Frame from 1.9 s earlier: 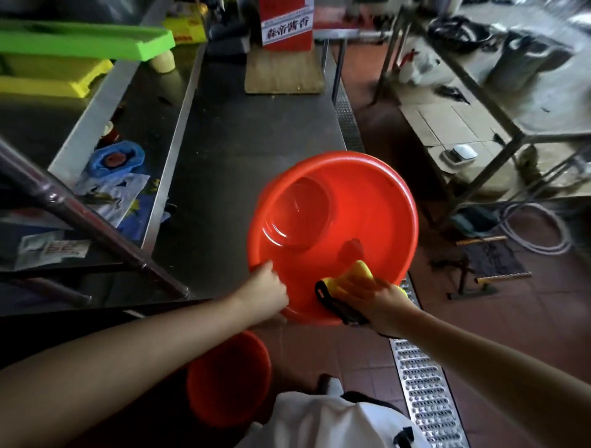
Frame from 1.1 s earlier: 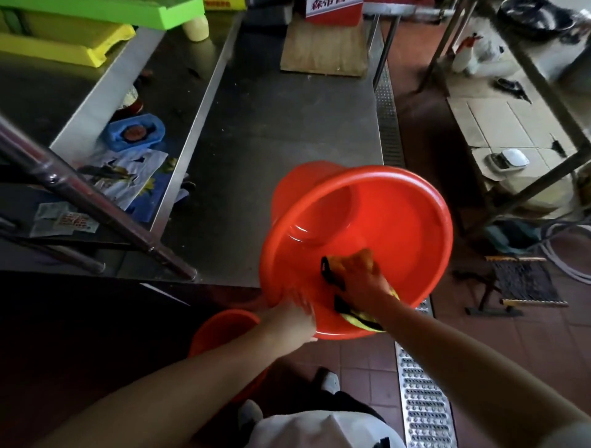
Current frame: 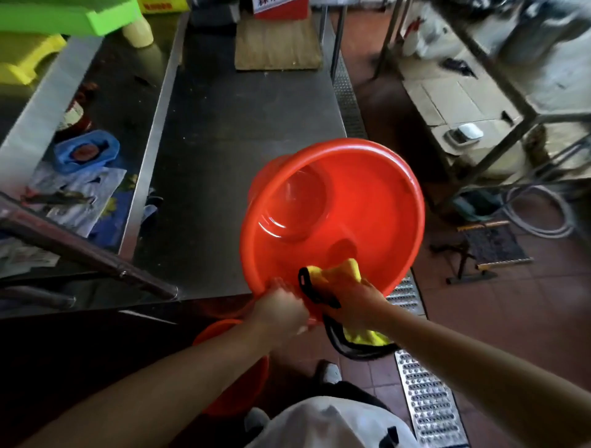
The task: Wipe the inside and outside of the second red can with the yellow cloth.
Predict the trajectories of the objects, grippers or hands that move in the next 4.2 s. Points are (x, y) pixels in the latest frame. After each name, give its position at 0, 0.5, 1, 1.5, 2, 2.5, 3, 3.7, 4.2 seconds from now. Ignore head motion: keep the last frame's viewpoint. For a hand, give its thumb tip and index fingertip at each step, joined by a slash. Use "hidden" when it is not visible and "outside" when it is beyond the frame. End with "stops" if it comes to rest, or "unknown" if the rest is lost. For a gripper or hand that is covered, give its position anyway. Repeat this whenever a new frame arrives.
red plastic bucket: (332, 229) (338, 236) (340, 227) (321, 191) (296, 189) (287, 191) (283, 178) (283, 184) (281, 182)
yellow cloth with black trim: (345, 303) (325, 279) (317, 258) (306, 222) (306, 219) (294, 229) (290, 224) (275, 226) (275, 233)
left hand: (304, 329)/(284, 311) (312, 335)/(290, 313) (310, 317)/(300, 294) (326, 285)/(303, 257) (313, 243)/(303, 213) (240, 170)/(230, 145) (228, 165)/(221, 143) stops
right hand: (316, 302)/(311, 276) (299, 268)/(314, 269) (299, 251)/(302, 248) (319, 221)/(314, 205) (316, 199)/(324, 205) (285, 216)/(282, 200) (273, 230)/(279, 207) (251, 249)/(247, 225) (249, 251)/(245, 230)

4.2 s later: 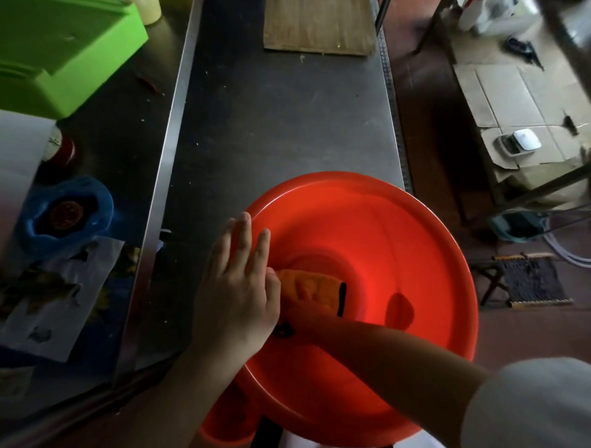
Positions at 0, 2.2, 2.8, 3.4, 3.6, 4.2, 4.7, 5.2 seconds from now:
red plastic bucket: (349, 307) (341, 302) (366, 336) (381, 363) (401, 381) (423, 384) (405, 378) (410, 354)
yellow cloth with black trim: (308, 297) (325, 299) (332, 275) (586, 331) (563, 377) (492, 363) (482, 350) (402, 374)
left hand: (269, 266)/(262, 228) (264, 263)/(264, 238) (308, 334)/(309, 305) (430, 408)/(431, 390) (433, 368)/(419, 333) (374, 406)/(340, 334) (322, 342)/(309, 298) (318, 327)/(312, 288)
right hand: (276, 321)/(271, 289) (312, 302)/(314, 287) (338, 285)/(330, 272) outside/(562, 339) (548, 401)/(570, 378) (463, 411)/(454, 359) (456, 405)/(446, 356) (336, 433)/(330, 362)

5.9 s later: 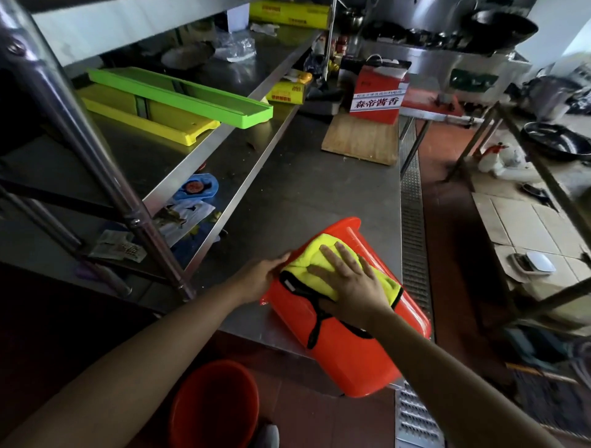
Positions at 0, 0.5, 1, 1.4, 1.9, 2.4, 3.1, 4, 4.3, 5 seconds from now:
yellow cloth with black trim: (336, 277) (364, 262) (353, 296) (341, 305) (374, 282) (358, 306) (376, 323) (404, 322) (399, 337) (332, 303)
left hand: (282, 271)/(290, 258) (282, 272)/(287, 253) (298, 256)/(302, 237) (316, 240)/(326, 224) (303, 251)/(313, 232) (296, 256)/(306, 236) (292, 257)/(304, 237) (303, 251)/(313, 232) stops
right hand: (319, 300)/(312, 265) (347, 250)/(356, 227) (315, 307)/(319, 278) (309, 327)/(300, 293) (348, 271)/(358, 242) (326, 319)/(322, 286) (348, 344)/(343, 308) (394, 323)/(399, 293) (376, 360)/(379, 325) (312, 322)/(301, 289)

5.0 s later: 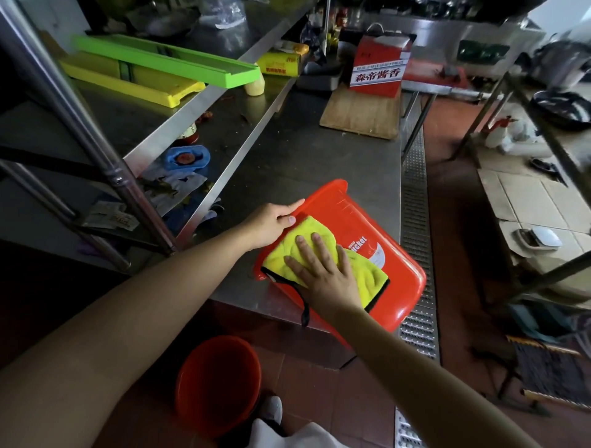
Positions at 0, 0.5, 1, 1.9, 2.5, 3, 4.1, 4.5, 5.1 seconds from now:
red plastic bucket: (342, 263) (334, 268) (334, 272) (330, 274) (326, 272) (320, 282) (313, 288) (310, 285) (328, 275)
yellow cloth with black trim: (323, 266) (372, 295) (340, 262) (326, 247) (379, 298) (324, 246) (321, 256) (367, 303) (363, 287)
left hand: (293, 216)/(301, 198) (288, 224)/(295, 203) (279, 231)/(288, 211) (269, 241)/(280, 232) (293, 207)/(294, 195) (260, 227)/(276, 208) (250, 246)/(249, 232) (259, 242)/(261, 223) (310, 201)/(307, 197)
right hand: (303, 285)/(292, 253) (349, 319)/(343, 285) (314, 283)/(309, 251) (303, 257)/(297, 228) (358, 322)/(353, 289) (295, 251)/(292, 223) (297, 260)/(291, 233) (352, 318)/(345, 291) (340, 299)/(335, 273)

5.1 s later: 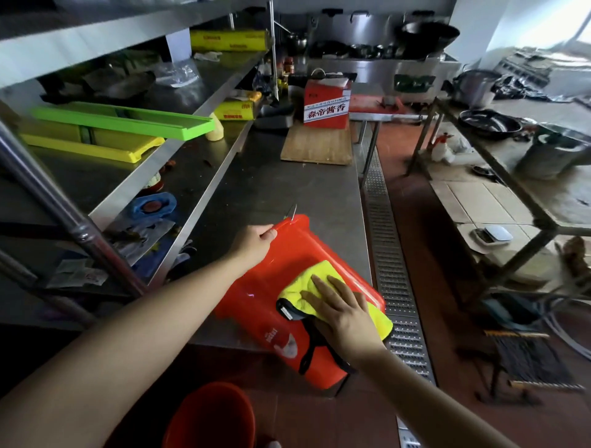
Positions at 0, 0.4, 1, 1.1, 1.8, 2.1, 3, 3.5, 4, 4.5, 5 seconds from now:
red plastic bucket: (301, 297) (317, 292) (315, 288) (317, 285) (314, 290) stops
yellow cloth with black trim: (332, 303) (311, 282) (313, 278) (322, 268) (313, 273) (330, 254) (341, 271) (356, 274) (356, 286) (341, 306) (349, 330)
left hand: (274, 230)/(272, 227) (276, 238)/(275, 230) (283, 237)/(279, 230) (282, 236)/(281, 232) (287, 232)/(279, 232) (286, 239)/(281, 238) (283, 236)/(277, 232) stops
right hand: (313, 318)/(306, 294) (282, 295)/(279, 267) (292, 287)/(283, 266) (300, 277)/(292, 256) (293, 281)/(282, 259) (313, 245)/(311, 227) (319, 273)/(316, 249) (342, 262)/(345, 249) (345, 277)/(344, 255) (329, 329)/(311, 307) (341, 357)/(323, 330)

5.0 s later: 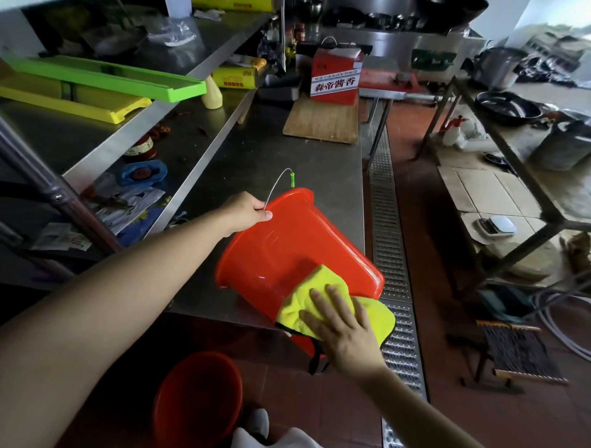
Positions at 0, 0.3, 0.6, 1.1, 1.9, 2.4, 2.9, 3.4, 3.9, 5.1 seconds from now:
red plastic bucket: (297, 270) (299, 270) (298, 268) (295, 271) (293, 272) (294, 277) (286, 275) (287, 278) (282, 281) (302, 280)
yellow cloth with black trim: (332, 310) (301, 282) (278, 268) (332, 298) (345, 300) (296, 238) (342, 288) (300, 231) (339, 293) (297, 263)
left hand: (272, 214)/(266, 207) (269, 216)/(264, 210) (267, 216)/(266, 212) (266, 219)/(260, 212) (262, 220)/(257, 213) (245, 225)/(250, 220) (253, 228)/(250, 221) (250, 231)/(243, 219) (239, 241)/(224, 231) (271, 211)/(275, 201)
right hand: (322, 337)/(306, 309) (284, 303)/(269, 275) (261, 282)/(248, 255) (314, 316)/(307, 292) (335, 315)/(330, 294) (275, 245)/(269, 225) (338, 291)/(331, 272) (281, 228)/(277, 211) (334, 298)/(328, 278) (274, 276)/(271, 250)

